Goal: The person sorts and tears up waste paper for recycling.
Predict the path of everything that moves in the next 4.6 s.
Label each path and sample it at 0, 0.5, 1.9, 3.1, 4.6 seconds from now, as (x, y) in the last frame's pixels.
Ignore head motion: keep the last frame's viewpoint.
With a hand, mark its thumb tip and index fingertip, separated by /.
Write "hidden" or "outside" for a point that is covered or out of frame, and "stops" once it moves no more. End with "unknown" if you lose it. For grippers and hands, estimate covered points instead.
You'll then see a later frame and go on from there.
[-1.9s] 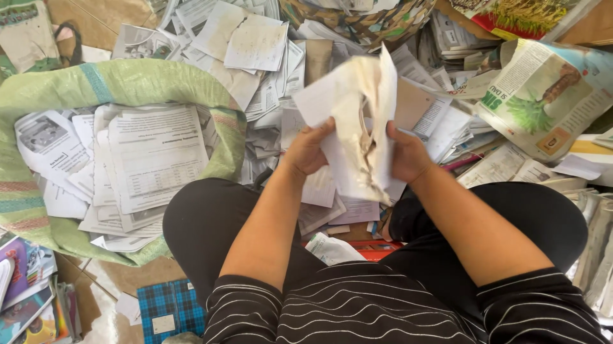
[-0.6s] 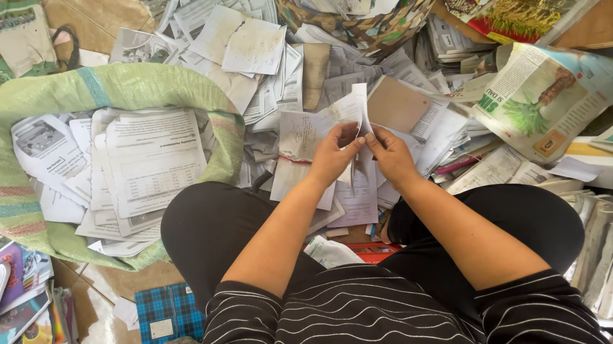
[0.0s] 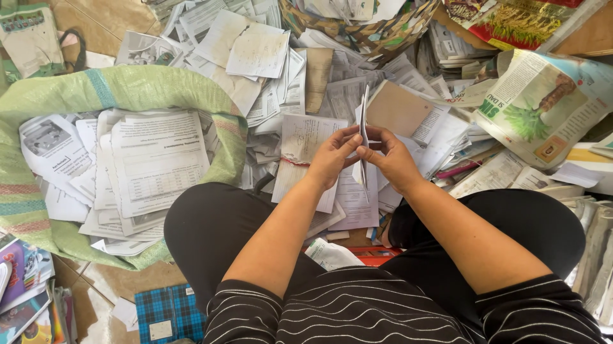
bunch of stained, torn white sheets: (363, 137) (366, 141) (433, 105) (366, 140) (368, 140)
left hand: (356, 137)/(360, 129) (357, 138)/(360, 129) (260, 116)/(264, 108) (357, 138)/(362, 129) (356, 142)/(359, 129)
right hand: (361, 150)/(363, 130) (365, 148)/(364, 131) (472, 110)/(479, 93) (365, 147)/(368, 130) (376, 145)/(376, 125)

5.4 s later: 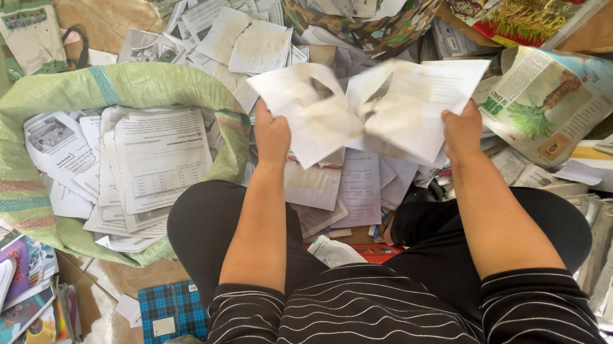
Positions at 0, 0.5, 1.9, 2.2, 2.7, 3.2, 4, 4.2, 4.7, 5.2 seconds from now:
bunch of stained, torn white sheets: (369, 113) (417, 108) (367, 133) (367, 133) (369, 136) (372, 115) (359, 116) (375, 110) (338, 112) (248, 16)
left hand: (282, 120)/(280, 94) (313, 125)/(301, 86) (364, 137)/(368, 122) (358, 136)/(366, 125) (367, 142)/(371, 128) (296, 115)/(301, 109) (369, 130)/(358, 116) (368, 130)/(369, 117) (365, 133)/(348, 99) (285, 128)/(268, 115)
right hand: (442, 110)/(447, 95) (423, 110)/(426, 97) (369, 147)/(368, 128) (370, 145)/(370, 128) (377, 146)/(373, 131) (445, 110)/(445, 100) (363, 165)/(363, 135) (371, 144)/(372, 126) (373, 128)/(362, 105) (278, 27)/outside

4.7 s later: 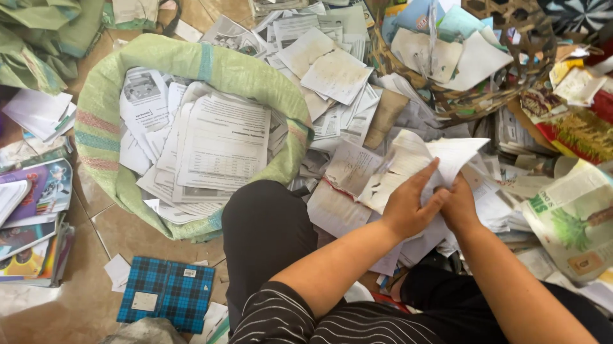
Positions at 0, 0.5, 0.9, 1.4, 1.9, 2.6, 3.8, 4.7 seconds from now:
bunch of stained, torn white sheets: (421, 167) (365, 55) (362, 73) stops
worn notebook with red spine: (345, 191) (345, 191) (345, 191) (362, 183) (364, 190) outside (441, 197) (424, 200)
left hand: (448, 196)/(439, 160) (367, 163)/(354, 145) (340, 147)/(335, 136) (342, 150)/(338, 138) (343, 148)/(343, 138) (378, 144)/(374, 134) (394, 219)/(394, 213) (381, 229)/(380, 223)
right hand: (437, 191)/(433, 166) (385, 74)/(390, 42) (390, 152)/(395, 140) (384, 186)/(395, 179) (371, 189)/(374, 184) (539, 162)/(538, 151) (401, 205)/(411, 200) (407, 200)/(400, 209)

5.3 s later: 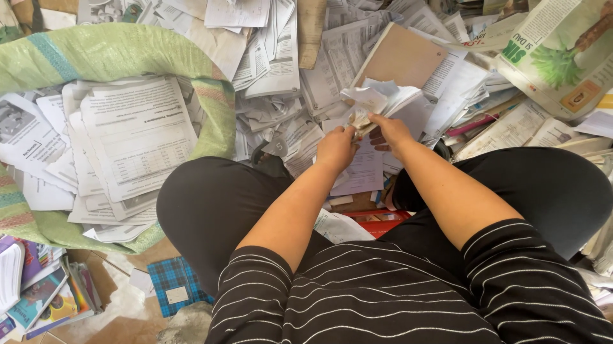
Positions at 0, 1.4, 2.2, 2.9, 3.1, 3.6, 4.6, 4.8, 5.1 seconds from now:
worn notebook with red spine: (375, 110) (381, 94) (359, 102) (355, 102) (354, 105) (348, 123) (384, 89) (385, 89) (369, 97)
left hand: (355, 147)/(352, 135) (342, 108)/(341, 110) (356, 129)/(352, 125) (353, 133)/(350, 130) (355, 136)/(355, 131) (348, 128)/(324, 124) (359, 126)/(353, 115) (354, 122)/(350, 114) (339, 113)/(327, 109)
right hand: (370, 115)/(369, 128) (375, 104)/(371, 100) (370, 109)/(369, 121) (365, 118)/(363, 124) (365, 121)/(364, 122) (361, 133)/(364, 132) (431, 61)/(425, 76) (418, 90)/(411, 82) (417, 85)/(415, 78)

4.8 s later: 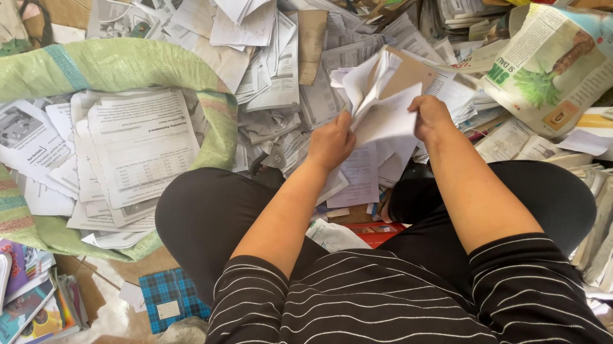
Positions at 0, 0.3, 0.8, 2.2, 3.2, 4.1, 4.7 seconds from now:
worn notebook with red spine: (378, 100) (364, 108) (377, 113) (347, 134) (362, 132) (338, 139) (310, 191)
stained lined notebook pages with handwriting: hidden hidden hidden hidden (448, 99) (440, 75) (378, 59)
left hand: (350, 132)/(345, 124) (335, 123)/(323, 119) (341, 114)/(310, 94) (342, 110)/(337, 111) (333, 98)/(334, 87) (324, 100)/(319, 98) (375, 85)/(379, 61)
right hand: (410, 102)/(403, 95) (408, 98)/(407, 92) (398, 105)/(392, 94) (376, 151)/(376, 84) (492, 80)/(489, 78) (491, 72)/(489, 71) (379, 88)/(379, 54)

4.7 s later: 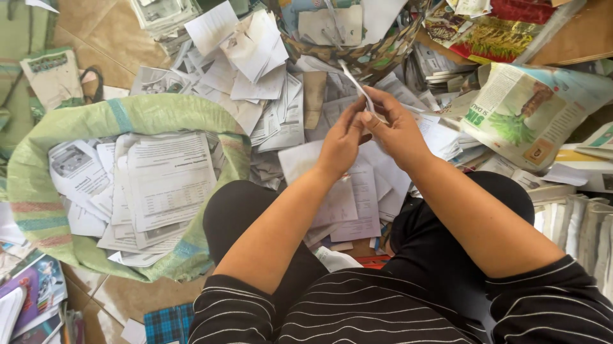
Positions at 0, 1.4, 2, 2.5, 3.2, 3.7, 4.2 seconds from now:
stained lined notebook pages with handwriting: (364, 96) (354, 106) (339, 99) (341, 123) (350, 129) (345, 123) (347, 123)
left hand: (363, 115)/(365, 98) (266, 106)/(276, 102) (286, 108)/(295, 109) (342, 123)/(345, 117) (335, 124)/(341, 122) (348, 130)/(343, 115) (301, 121)/(309, 116)
right hand: (366, 115)/(365, 92) (444, 76)/(444, 77) (431, 89)/(439, 82) (348, 140)/(347, 117) (370, 122)/(358, 120) (360, 135)/(353, 129) (395, 111)/(389, 112)

